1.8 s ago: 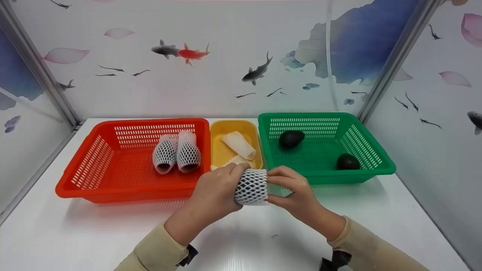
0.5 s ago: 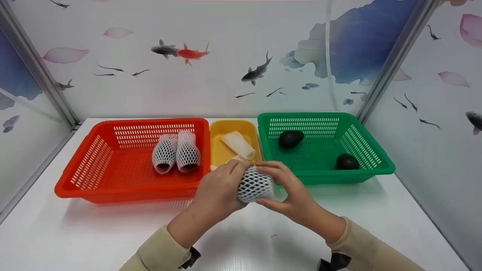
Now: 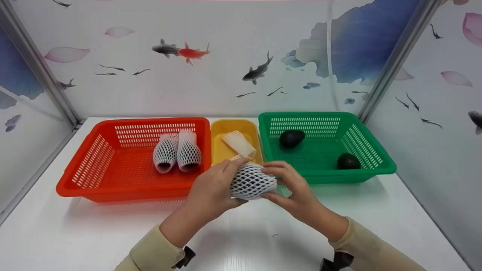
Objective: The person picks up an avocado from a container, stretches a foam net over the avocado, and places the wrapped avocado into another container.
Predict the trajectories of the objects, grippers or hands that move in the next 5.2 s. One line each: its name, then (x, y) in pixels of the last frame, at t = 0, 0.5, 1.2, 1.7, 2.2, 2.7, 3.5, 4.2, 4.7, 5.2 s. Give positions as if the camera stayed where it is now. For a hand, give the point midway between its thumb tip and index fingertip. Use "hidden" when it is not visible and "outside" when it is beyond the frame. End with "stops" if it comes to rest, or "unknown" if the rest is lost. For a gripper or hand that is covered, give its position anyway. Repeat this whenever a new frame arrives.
avocado in white foam net: (251, 182) (252, 177) (248, 174) (247, 172) (221, 157) (186, 140) (170, 131) (152, 130) (139, 140) (137, 150)
left hand: (252, 180) (249, 172) (249, 169) (243, 164) (219, 153) (188, 139) (174, 131) (158, 131) (145, 141) (140, 147)
right hand: (266, 184) (271, 179) (265, 180) (264, 181) (241, 166) (203, 188) (193, 196) stops

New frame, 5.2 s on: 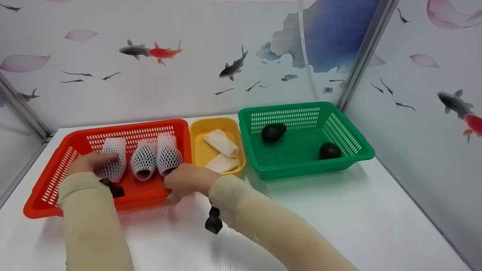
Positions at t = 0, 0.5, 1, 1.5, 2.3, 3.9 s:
left hand: (116, 156) (122, 155) (122, 154) (126, 156) (124, 155) (95, 138)

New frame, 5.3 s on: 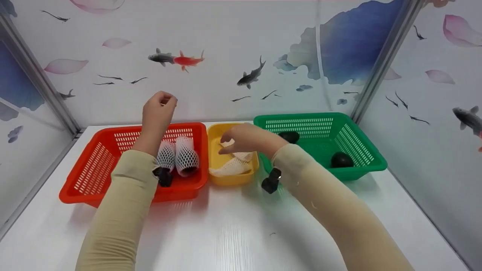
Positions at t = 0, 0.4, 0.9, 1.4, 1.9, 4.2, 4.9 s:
left hand: (180, 101) (219, 115) (265, 146) (287, 173) (290, 177) stops
right hand: (224, 151) (257, 140) (277, 139) (286, 136) (287, 136) (286, 140) (283, 135)

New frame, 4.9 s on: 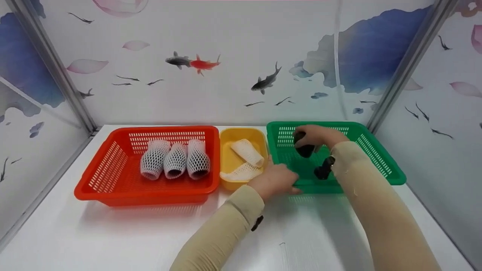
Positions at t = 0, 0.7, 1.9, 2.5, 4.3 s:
dark avocado: (304, 145) (296, 148) (269, 163) (260, 178) (254, 200)
left hand: (300, 188) (289, 164) (266, 168) (255, 180) (251, 197)
right hand: (296, 143) (290, 144) (274, 155) (269, 178) unknown

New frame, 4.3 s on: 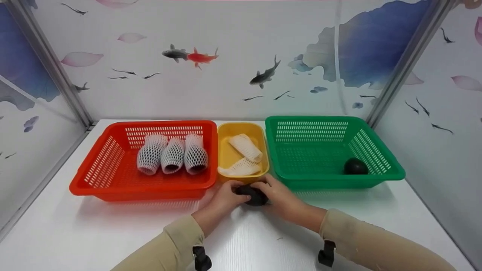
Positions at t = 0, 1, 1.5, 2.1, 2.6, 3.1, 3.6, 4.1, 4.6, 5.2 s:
white foam net sleeve: (240, 169) (240, 169) (240, 169) (248, 166) (247, 167) (249, 170) (250, 169) (249, 162) (253, 173) (255, 188)
left hand: (249, 192) (252, 190) (253, 178) (241, 176) (240, 180) (242, 178) (245, 167) (240, 161) (239, 166) (247, 179)

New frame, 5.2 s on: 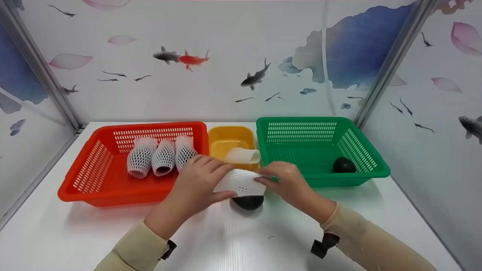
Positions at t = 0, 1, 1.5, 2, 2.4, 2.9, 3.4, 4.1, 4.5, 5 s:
dark avocado: (247, 199) (247, 199) (250, 197) (248, 197) (248, 200) (252, 202) (262, 189) (259, 187) (256, 187) (251, 186)
white foam net sleeve: (240, 184) (232, 189) (225, 189) (224, 188) (223, 188) (221, 186) (221, 189) (234, 191) stops
left hand: (238, 179) (227, 187) (219, 187) (218, 187) (218, 187) (216, 188) (216, 190) (228, 193) stops
right hand: (259, 179) (256, 180) (253, 194) (251, 197) (250, 201) (255, 203) (268, 191) (265, 188) stops

